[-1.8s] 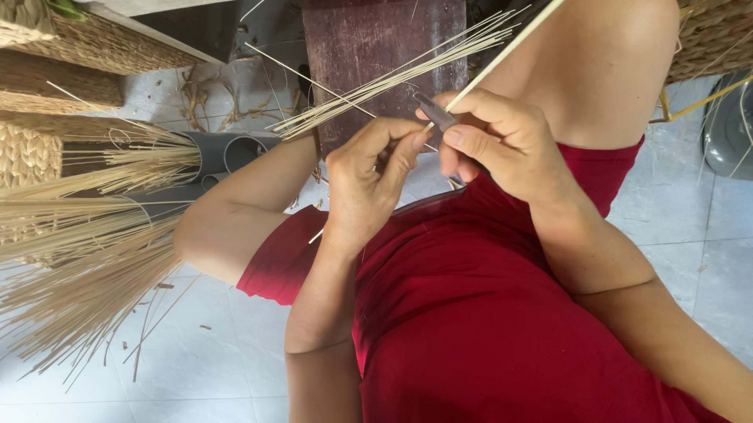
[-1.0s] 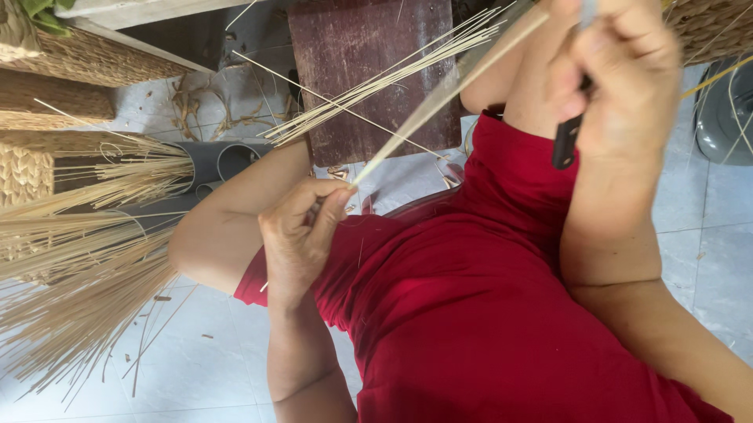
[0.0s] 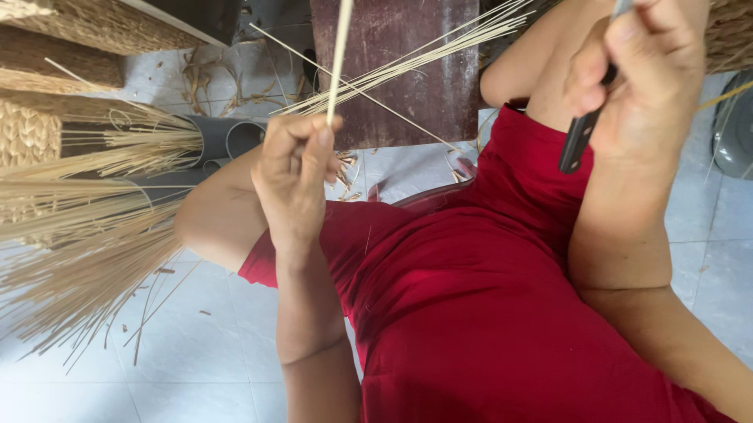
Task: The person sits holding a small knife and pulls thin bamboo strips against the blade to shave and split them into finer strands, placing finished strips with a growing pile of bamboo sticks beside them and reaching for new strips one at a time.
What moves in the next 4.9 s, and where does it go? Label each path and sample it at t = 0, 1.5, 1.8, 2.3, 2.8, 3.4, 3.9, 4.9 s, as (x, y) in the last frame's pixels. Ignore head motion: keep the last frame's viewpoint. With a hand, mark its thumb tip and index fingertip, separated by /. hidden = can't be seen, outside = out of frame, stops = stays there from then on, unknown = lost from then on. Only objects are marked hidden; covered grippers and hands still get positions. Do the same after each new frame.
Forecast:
small black-handled knife: (598, 82) (450, 151) (472, 135) (457, 148) (509, 111) (459, 150) (539, 101) (470, 123)
thin bamboo strip: (335, 82) (425, 114) (425, 118) (418, 125) (418, 128) (391, 134) (394, 132) (384, 128)
left hand: (323, 130)/(331, 123) (394, 148)/(395, 138) (387, 158)/(388, 151) (388, 162)/(387, 154) (367, 175)/(365, 167) (355, 171)/(350, 161) (350, 173)/(348, 163) (325, 168)/(319, 153)
right hand: (630, 17)/(609, 24) (432, 140)/(407, 121) (459, 115)/(430, 102) (443, 132)/(416, 109) (503, 87)/(477, 69) (453, 154)/(453, 57) (524, 81)/(534, 3) (463, 122)/(436, 86)

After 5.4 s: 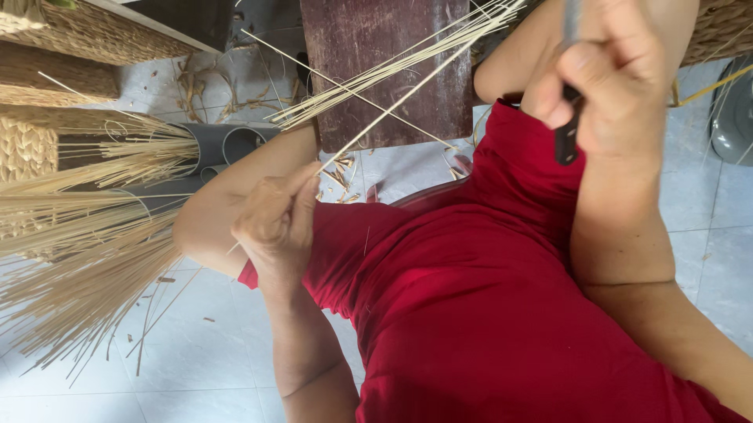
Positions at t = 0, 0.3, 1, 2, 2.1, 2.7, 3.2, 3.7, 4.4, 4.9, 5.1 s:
small black-handled knife: (569, 78) (506, 104) (496, 124) (629, 101) (522, 137) (458, 167) (469, 160) (449, 164) (436, 173) (432, 161) (429, 158)
thin bamboo strip: (372, 126) (417, 119) (420, 117) (350, 121) (361, 119) (406, 124) (404, 124) (404, 123) (384, 127) (383, 136) (393, 130)
left hand: (316, 177)/(312, 165) (348, 185)/(347, 170) (382, 182)/(393, 180) (332, 169)/(339, 163) (343, 168)/(351, 160) (384, 169)/(395, 165) (381, 171)/(394, 169) (382, 171)/(393, 169) (370, 151)/(365, 142) stops
right hand: (577, 44)/(573, 3) (495, 84)/(482, 25) (508, 97)/(445, 46) (665, 28)/outside (531, 98)/(519, 47) (459, 134)/(391, 108) (476, 119)/(448, 69) (455, 145)/(425, 90) (432, 174)/(405, 106) (423, 162)/(396, 93) (420, 159)/(385, 119)

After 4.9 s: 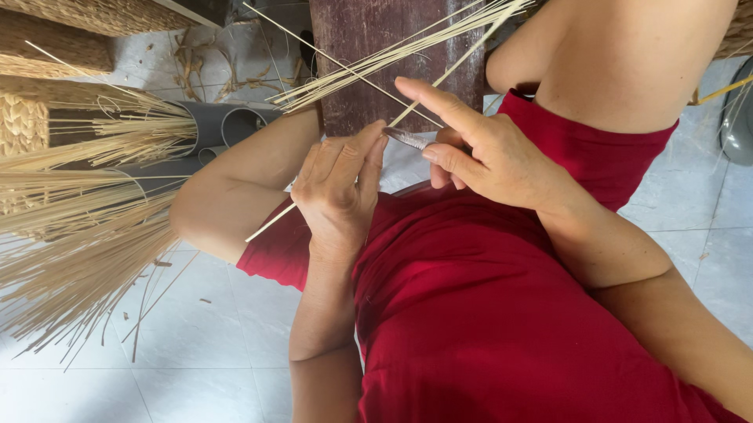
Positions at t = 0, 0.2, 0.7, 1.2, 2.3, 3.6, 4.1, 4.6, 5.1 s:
small black-handled knife: (440, 153) (437, 149) (487, 144) (535, 80) (521, 83) (586, 50) (537, 41) (489, 32) (463, 100)
thin bamboo strip: (391, 125) (402, 119) (383, 125) (383, 113) (417, 110) (375, 29) hidden hidden hidden
left hand: (382, 138)/(377, 122) (380, 138)/(374, 128) (375, 133)/(367, 127) (369, 135)/(366, 128) (375, 151)/(377, 145) (244, 111)/(229, 101) (349, 113)/(348, 101) (354, 78)/(357, 65) (326, 44)/(325, 25)
right hand: (431, 153)/(406, 80) (428, 150)/(393, 107) (465, 126)/(447, 67) (533, 56)/outside (506, 59)/(485, 42) outside unknown

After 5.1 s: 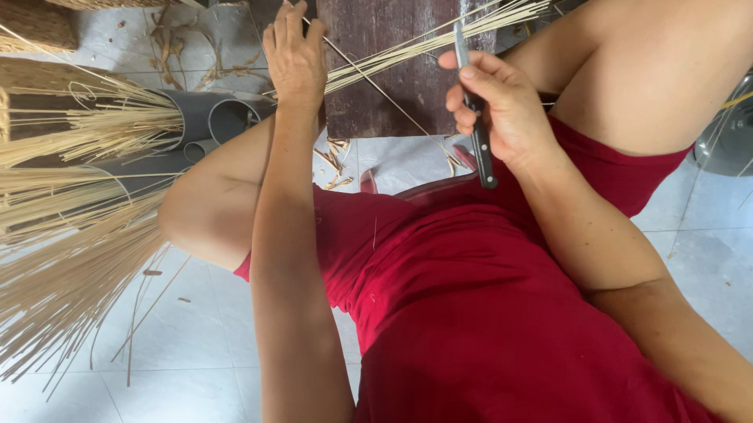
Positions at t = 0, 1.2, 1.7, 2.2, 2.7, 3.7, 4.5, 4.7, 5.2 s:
small black-handled knife: (473, 106) (446, 138) (485, 121) (576, 82) (514, 142) (619, 90) (502, 128) (461, 161) (478, 158)
thin bamboo strip: (367, 78) (407, 100) (462, 119) (473, 121) (442, 119) (459, 129) (472, 136) (476, 136) (488, 145)
left hand: (326, 36)/(326, 16) (353, 133)/(354, 126) (389, 139)/(393, 131) (353, 166)/(357, 162) (365, 158)/(375, 159) (346, 179)/(355, 183) (388, 159)/(389, 155) (401, 160)/(399, 156) (401, 168)/(396, 168)
right hand: (465, 70)/(447, 64) (432, 117)/(410, 80) (474, 93)/(449, 67) (589, 37)/(573, 28) (506, 110)/(488, 76) (658, 21)/(644, 47) (485, 109)/(459, 79) (445, 144)/(417, 123) (460, 138)/(431, 125)

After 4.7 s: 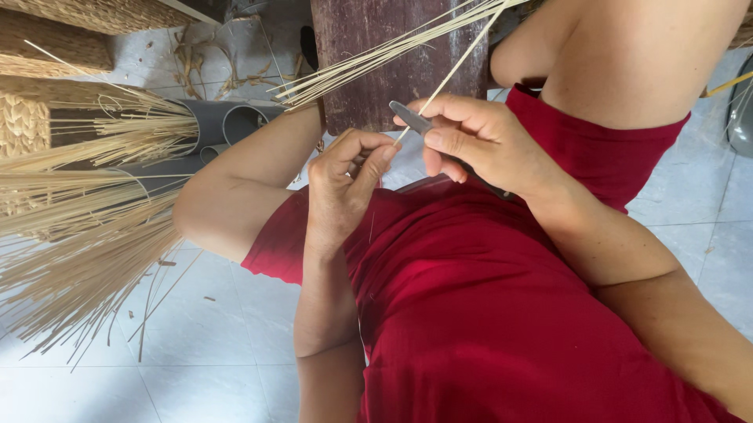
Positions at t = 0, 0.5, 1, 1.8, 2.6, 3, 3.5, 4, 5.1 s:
small black-handled knife: (449, 148) (464, 143) (520, 95) (532, 92) (684, 53) (457, 141) (448, 146) (472, 126) (555, 74)
thin bamboo strip: (424, 108) (427, 115) (430, 116) (430, 116) (352, 105) (387, 96) (420, 109) (424, 113) (406, 108)
left hand: (392, 150)/(390, 146) (391, 157)/(386, 157) (370, 171)/(369, 170) (359, 181)/(352, 177) (282, 188)/(280, 185) (361, 146)/(365, 138) (393, 145)/(391, 138) (386, 154)/(382, 153) (368, 157)/(366, 156)
right hand: (433, 131)/(405, 113) (445, 124)/(417, 113) (505, 69)/(480, 55) (525, 64)/(504, 50) outside/(725, 12) (454, 121)/(429, 79) (434, 126)/(406, 102) (465, 100)/(437, 90) (544, 32)/(530, 19)

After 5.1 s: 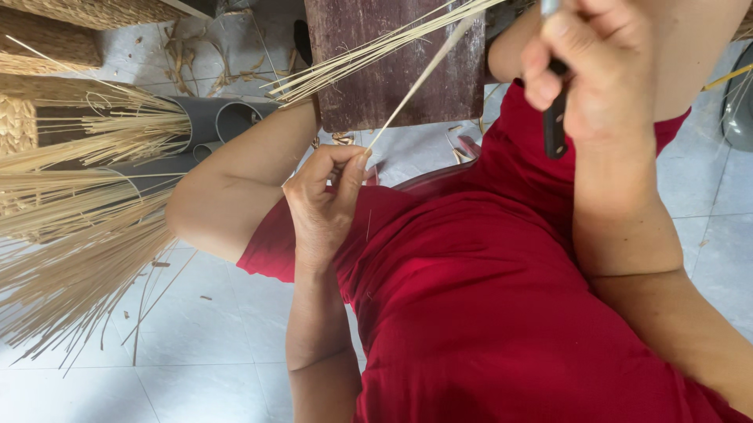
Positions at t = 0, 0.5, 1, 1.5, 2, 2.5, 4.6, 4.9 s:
small black-handled knife: (553, 68) (468, 126) (476, 121) (454, 133) (509, 106) (526, 71) (474, 23) (547, 30)
thin bamboo strip: (402, 103) (416, 104) (418, 107) (411, 107) (397, 99) (409, 103) hidden hidden
left hand: (364, 154)/(362, 153) (377, 153)/(372, 150) (375, 158)/(371, 156) (367, 162)/(362, 159) (362, 147)/(363, 145) (346, 159)/(347, 159) (352, 62)/(352, 52) (366, 45)/(360, 42)
right hand: (543, 25)/(528, 12) (453, 108)/(425, 85) (471, 91)/(447, 69) (443, 116)/(416, 92) (491, 75)/(468, 44) (518, 42)/(501, 35) outside outside

